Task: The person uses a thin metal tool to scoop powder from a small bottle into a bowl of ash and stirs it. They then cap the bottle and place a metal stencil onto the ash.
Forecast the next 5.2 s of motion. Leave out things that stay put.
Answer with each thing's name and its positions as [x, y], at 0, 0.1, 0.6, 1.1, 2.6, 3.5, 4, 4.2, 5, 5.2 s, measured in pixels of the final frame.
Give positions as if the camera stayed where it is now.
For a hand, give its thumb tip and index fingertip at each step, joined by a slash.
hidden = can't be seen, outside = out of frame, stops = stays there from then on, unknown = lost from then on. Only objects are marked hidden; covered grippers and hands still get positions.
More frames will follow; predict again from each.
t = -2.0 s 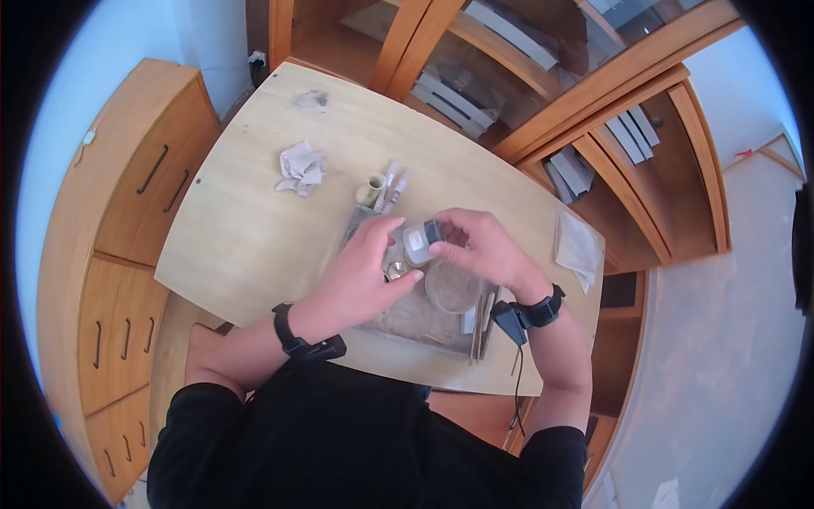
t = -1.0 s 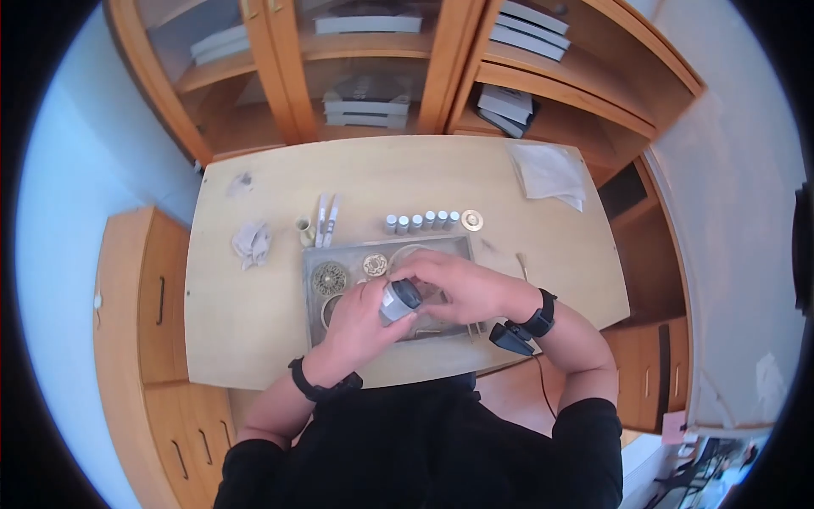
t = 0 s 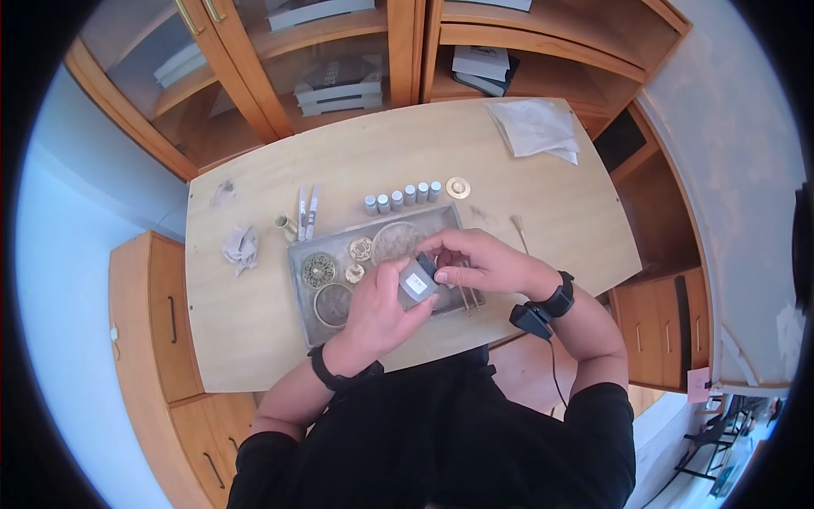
small translucent plastic jar: [415, 282] [415, 282] [419, 283] [426, 289] [362, 290] [364, 267] [363, 265] [365, 264] [356, 287] [355, 286]
black jar lid with white liner: [427, 267] [429, 268] [434, 270] [447, 277] [493, 264] stops
thin brass spoon: [473, 295] [473, 295] [473, 295] [473, 295] [473, 295] [473, 295] [464, 268] [468, 268] [465, 231] [459, 234]
left hand: [429, 299]/[405, 261] [429, 299]/[406, 261] [431, 301]/[409, 262] [434, 308]/[417, 268] [378, 304]/[351, 278] [379, 283]/[353, 259] [378, 278]/[352, 254] [379, 279]/[352, 252] [367, 305]/[345, 275] [366, 303]/[345, 271]
right hand: [438, 281]/[420, 253] [440, 283]/[421, 255] [451, 291]/[422, 253] [460, 293]/[442, 261] [480, 321]/[467, 310] [480, 309]/[474, 301] [479, 291]/[481, 283] [481, 285]/[485, 277] [501, 237]/[501, 233] [491, 237]/[492, 233]

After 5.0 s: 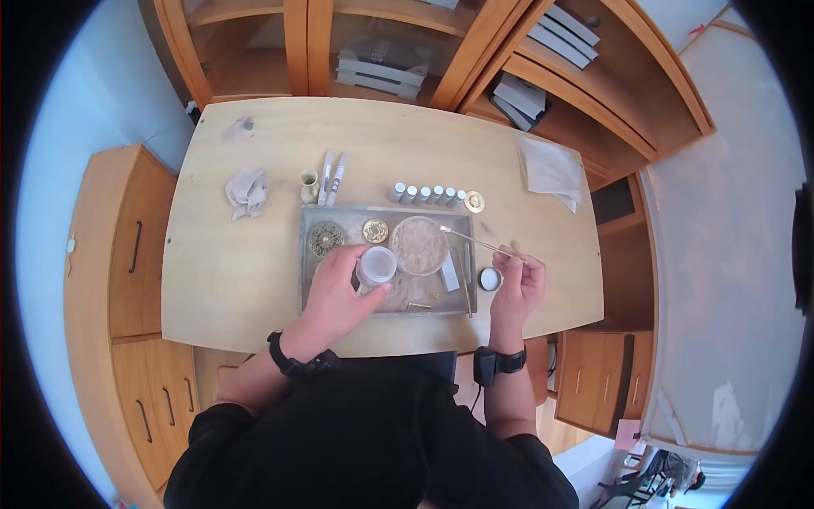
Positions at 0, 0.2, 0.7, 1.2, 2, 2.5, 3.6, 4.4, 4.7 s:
small translucent plastic jar: [376, 267] [375, 266] [379, 261] [397, 251] [402, 248] [396, 248] [399, 249] [400, 252] [407, 254]
thin brass spoon: [482, 243] [476, 245] [473, 249] [480, 244] [482, 243] [474, 254] [485, 248] [482, 251] [461, 249]
left hand: [382, 288]/[369, 253] [381, 285]/[369, 249] [384, 282]/[370, 246] [398, 271]/[388, 236] [404, 267]/[396, 231] [399, 266]/[389, 230] [403, 268]/[393, 230] [401, 270]/[393, 235] [407, 272]/[400, 237]
right hand: [516, 258]/[516, 255] [508, 256]/[509, 253] [502, 257]/[501, 254] [521, 252]/[519, 251] [517, 256]/[518, 250] [503, 253]/[501, 251] [517, 256]/[516, 250] [521, 251]/[519, 247] [499, 251]/[498, 246]

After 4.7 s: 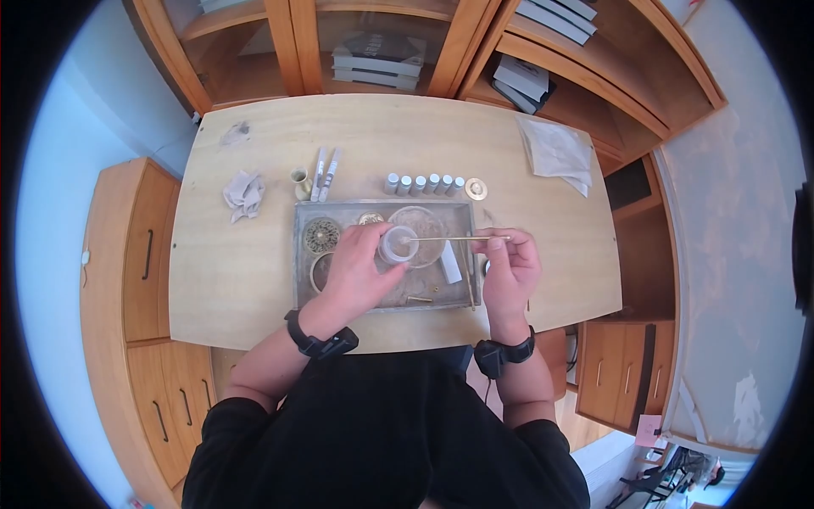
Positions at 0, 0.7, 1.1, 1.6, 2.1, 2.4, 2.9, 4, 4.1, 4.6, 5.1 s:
small translucent plastic jar: [398, 246] [384, 243] [384, 244] [392, 248] [384, 245] [384, 246] [381, 246] [389, 249] [388, 249] [382, 244] [379, 244]
thin brass spoon: [457, 238] [476, 252] [467, 255] [453, 243] [472, 246] [467, 257] [454, 252] [450, 247] [444, 249] [465, 242] [465, 248]
left hand: [400, 264]/[390, 229] [392, 263]/[376, 226] [390, 264]/[375, 227] [396, 267]/[385, 230] [391, 265]/[375, 229] [392, 266]/[375, 229] [389, 265]/[372, 227] [394, 267]/[381, 231] [394, 267]/[380, 231] [387, 264]/[373, 227] [385, 264]/[372, 227]
right hand: [494, 238]/[494, 233] [510, 252]/[509, 248] [497, 250]/[497, 247] [494, 246]/[495, 240] [509, 251]/[509, 246] [498, 255]/[498, 250] [487, 248]/[486, 245] [488, 251]/[489, 245] [484, 255]/[485, 248] [499, 248]/[501, 243] [496, 249]/[496, 245]

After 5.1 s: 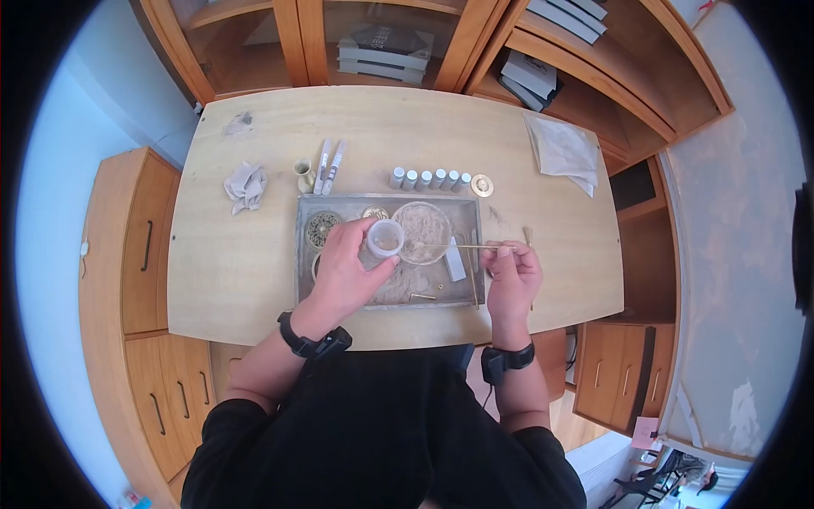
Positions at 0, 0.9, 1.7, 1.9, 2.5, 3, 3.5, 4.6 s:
thin brass spoon: [471, 246] [476, 243] [470, 253] [477, 243] [474, 245] [468, 254] [477, 244] [463, 263]
right hand: [503, 247]/[502, 244] [514, 255]/[516, 248] [506, 252]/[506, 248] [520, 247]/[520, 243] [510, 256]/[512, 249] [499, 255]/[500, 251] [520, 249]/[521, 244] [497, 265]/[498, 259]

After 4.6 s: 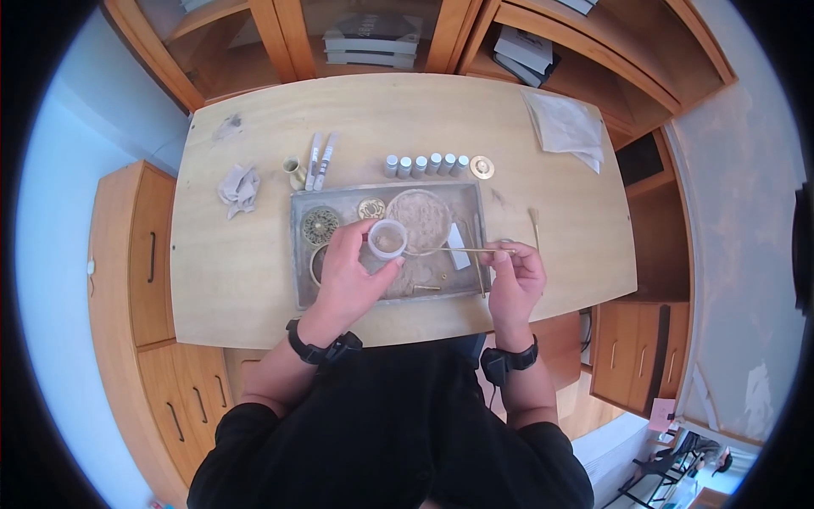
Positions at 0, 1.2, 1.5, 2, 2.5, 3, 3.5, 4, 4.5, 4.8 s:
thin brass spoon: [464, 251] [477, 237] [463, 247] [477, 236] [440, 242] [477, 245] [466, 243] [462, 236] [473, 233] [463, 246]
right hand: [500, 251]/[501, 244] [512, 248]/[515, 240] [497, 250]/[499, 243] [517, 242]/[520, 237] [480, 251]/[486, 241] [512, 248]/[515, 242] [499, 242]/[500, 237] [503, 242]/[508, 235] [510, 250]/[515, 242] [494, 247]/[495, 242]

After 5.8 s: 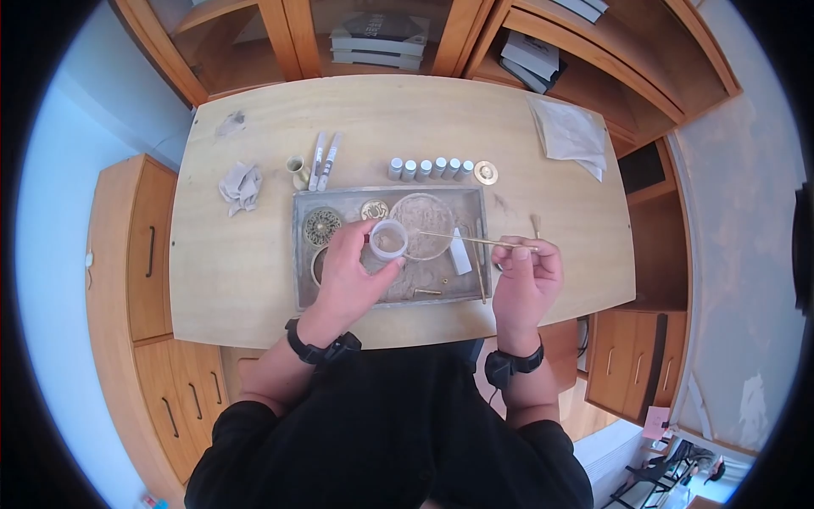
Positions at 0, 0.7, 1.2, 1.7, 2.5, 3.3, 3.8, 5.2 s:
small translucent plastic jar: [387, 242] [381, 239] [379, 239] [377, 238] [382, 241] [363, 233] [364, 235] [371, 239]
thin brass spoon: [476, 241] [464, 243] [460, 250] [463, 244] [455, 246] [406, 283] [394, 277] [431, 284]
right hand: [519, 249]/[522, 244] [503, 252]/[506, 245] [487, 254]/[490, 249] [491, 247]/[492, 243] [492, 263]/[502, 257] [416, 327]/[421, 323] [399, 334]/[394, 325] [434, 305]/[445, 305]

